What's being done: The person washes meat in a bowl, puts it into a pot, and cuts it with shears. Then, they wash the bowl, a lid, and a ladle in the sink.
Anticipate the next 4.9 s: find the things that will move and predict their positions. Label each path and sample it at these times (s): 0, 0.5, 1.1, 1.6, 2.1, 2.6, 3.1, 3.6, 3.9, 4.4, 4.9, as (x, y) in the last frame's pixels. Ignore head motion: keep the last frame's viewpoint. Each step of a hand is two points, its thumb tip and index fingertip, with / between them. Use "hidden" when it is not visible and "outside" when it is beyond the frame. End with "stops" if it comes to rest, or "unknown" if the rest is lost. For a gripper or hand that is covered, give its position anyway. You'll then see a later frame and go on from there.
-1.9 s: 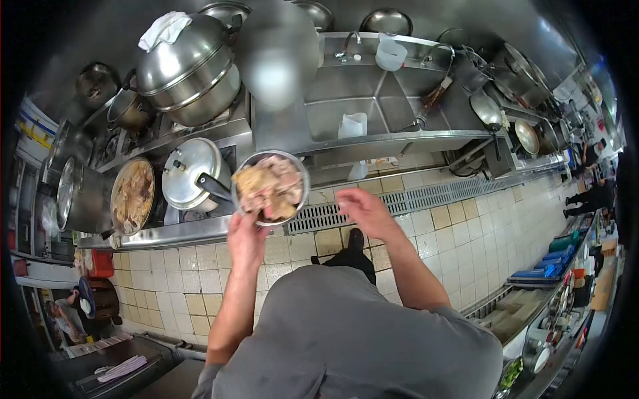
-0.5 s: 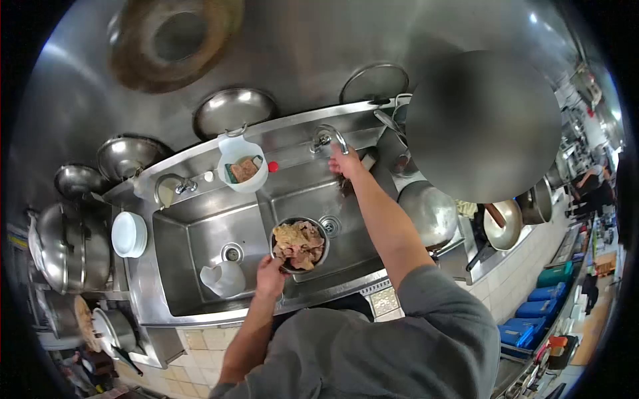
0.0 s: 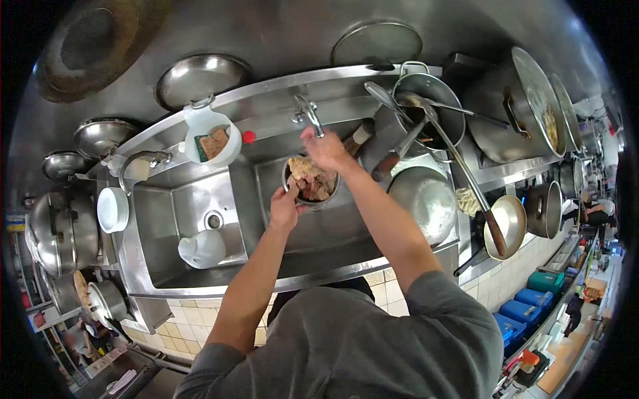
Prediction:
small steel bowl: (310, 181) (329, 166) (337, 174) (325, 178) (305, 208) (329, 182) (338, 174) (338, 181) (342, 175) (330, 179) (332, 180)
small meat chunks: (313, 186) (321, 166) (322, 171) (323, 175) (293, 204) (305, 194) (316, 185) (328, 175) (335, 173) hidden hidden
large pale meat pieces: (302, 169) hidden hidden (360, 195) hidden hidden hidden hidden (349, 173) hidden hidden
left hand: (294, 181)/(298, 180) (319, 172)/(320, 167) (332, 179)/(337, 179) (319, 182)/(322, 170) (294, 216)/(296, 206) (317, 186)/(321, 179) (324, 183)/(322, 175) (325, 187)/(324, 181) (330, 184)/(328, 174) stops
right hand: (309, 138)/(307, 133) (336, 164)/(335, 150) (332, 163)/(346, 162) (353, 199)/(365, 188) (300, 214)/(297, 193) (316, 177)/(323, 160) (332, 168)/(335, 151) (329, 183)/(337, 164) (345, 177)/(353, 157) (324, 180)/(334, 160) (324, 168)/(332, 158)

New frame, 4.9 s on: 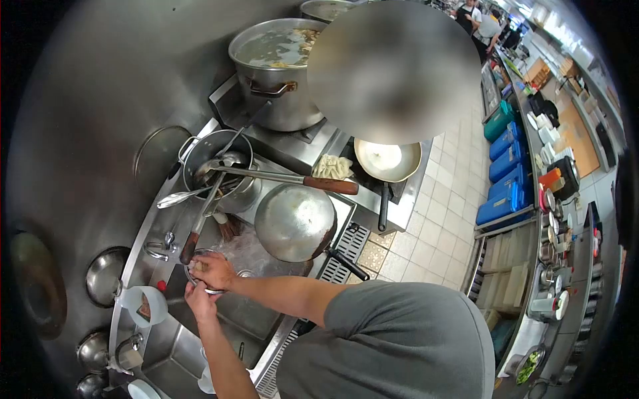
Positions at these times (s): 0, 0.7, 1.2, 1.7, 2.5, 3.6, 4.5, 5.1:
small steel bowl: (205, 272) (132, 321) (165, 398) outside outside (548, 144) (479, 75) (482, 61)
small meat chunks: hidden hidden hidden (195, 348) (307, 326) (494, 161) (450, 82) (460, 88)
large pale meat pieces: hidden hidden hidden (187, 338) (327, 337) (514, 146) (531, 166) (519, 149)
left hand: (203, 275)/(199, 269) (163, 293)/(165, 300) (179, 317)/(175, 315) (196, 353)/(189, 345) (311, 332)/(304, 321) (491, 159)/(490, 152) (438, 74)/(434, 72) (449, 65)/(446, 63)
right hand: (193, 271)/(197, 258) (159, 291)/(154, 284) (167, 318)/(162, 316) (188, 345)/(173, 331) (330, 328)/(310, 332) (516, 149)/(511, 139) (534, 165)/(532, 162) (520, 149)/(516, 143)

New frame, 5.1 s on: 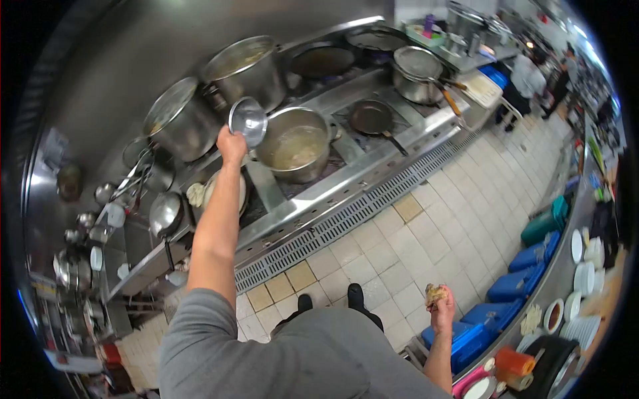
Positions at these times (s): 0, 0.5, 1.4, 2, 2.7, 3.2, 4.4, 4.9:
small steel bowl: (248, 122) (192, 330) outside outside stops
large pale meat pieces: (434, 295) (291, 278) (142, 312) (123, 331) (118, 240) (141, 205) hidden hidden
left hand: (238, 130)/(237, 127) (198, 338)/(198, 335) outside (143, 364)/(146, 357) (101, 267)/(102, 263) (124, 218)/(125, 218) (155, 348)/(160, 350) (181, 370)/(184, 367)
right hand: (436, 296)/(439, 283) (289, 278)/(285, 268) (138, 310)/(137, 309) (124, 332)/(121, 331) (115, 235)/(117, 237) (141, 203)/(140, 205) (118, 241)/(119, 238) (85, 286)/(86, 286)

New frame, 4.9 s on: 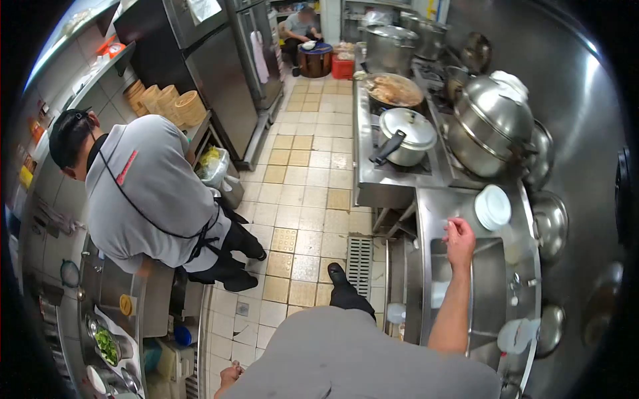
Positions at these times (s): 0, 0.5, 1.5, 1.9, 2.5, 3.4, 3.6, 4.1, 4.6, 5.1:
large pale meat pieces: hidden hidden hidden (307, 261) (365, 287) (500, 273) (503, 274) (510, 279) (511, 277) (509, 274)
black-handled kitchen shears: hidden hidden (177, 133) hidden hidden outside outside (422, 390) (493, 308) (496, 294)
left hand: (238, 362)/(242, 370) (240, 330)/(248, 337) (256, 256)/(263, 247) (304, 267)/(301, 277) (367, 304)/(364, 305) (508, 274)/(510, 271) (511, 276)/(514, 274) (526, 277)/(520, 279) (529, 274)/(517, 278) (520, 277)/(517, 275)
right hand: (450, 221)/(449, 219) (297, 136)/(297, 133) (178, 132)/(177, 131) (194, 135)/(195, 133) (250, 234)/(249, 232) outside outside (423, 384)/(423, 388) (485, 314)/(498, 313) (494, 297)/(491, 298)

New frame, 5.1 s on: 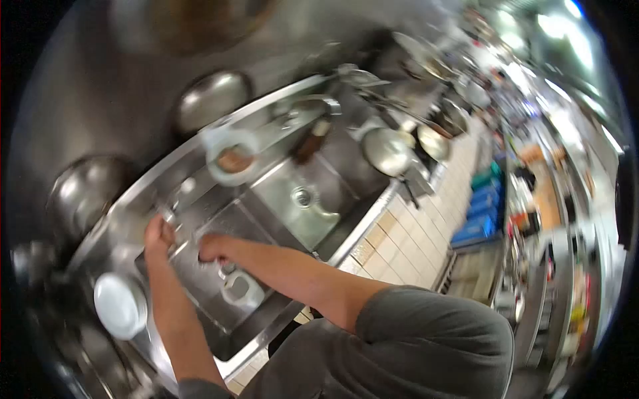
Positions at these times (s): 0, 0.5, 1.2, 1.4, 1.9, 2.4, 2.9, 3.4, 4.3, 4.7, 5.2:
large pale meat pieces: (168, 233) (302, 237) (458, 227) (482, 216) (502, 198) (497, 167) (481, 131) stops
black-handled kitchen shears: (208, 255) (380, 253) (482, 270) (488, 251) (499, 236) (500, 174) (486, 137) stops
left hand: (161, 210)/(162, 218) (167, 213)/(166, 217) (460, 217)/(461, 216) (485, 207)/(485, 205) (505, 195)/(505, 196) (498, 164)/(498, 164) (482, 129)/(482, 128) (477, 124)/(476, 125) stops
right hand: (214, 257)/(217, 258) (384, 260)/(376, 254) (479, 273)/(480, 269) (489, 255)/(485, 249) (499, 236)/(498, 234) (502, 177)/(498, 174) (488, 140)/(484, 139) (485, 130)/(480, 133) (491, 134)/(483, 132) stops

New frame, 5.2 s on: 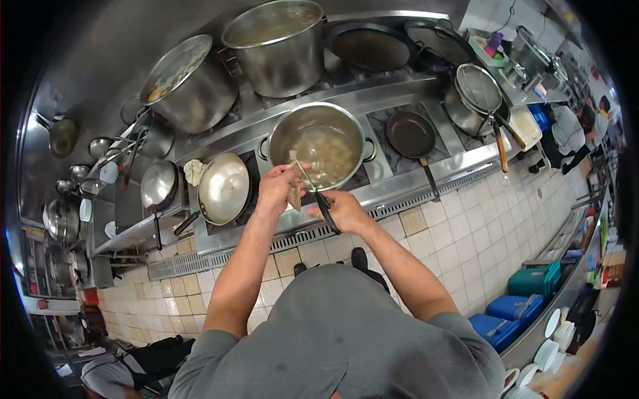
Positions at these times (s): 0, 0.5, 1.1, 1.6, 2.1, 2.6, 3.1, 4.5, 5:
large pale meat pieces: (297, 186) (301, 186) (302, 183) (303, 178) (306, 176) (308, 179) (307, 184) (309, 169) (301, 175)
black-handled kitchen shears: (318, 199) (325, 189) (330, 186) (334, 183) (334, 182) (329, 190) (329, 193) (345, 213) (329, 201)
left hand: (296, 168)/(299, 165) (308, 166)/(314, 164) (312, 164)/(315, 164) (311, 158)/(316, 158) (310, 157)/(314, 156) (310, 156)/(310, 155) (311, 162)/(307, 163) (303, 161)/(302, 151) (299, 166)/(300, 160)
right hand: (308, 211)/(315, 199) (311, 200)/(324, 203) (318, 187)/(326, 200) (327, 180)/(325, 195) (324, 178)/(320, 189) (319, 201)/(325, 187) (319, 205)/(321, 192) (333, 223)/(338, 212) (319, 215)/(323, 202)

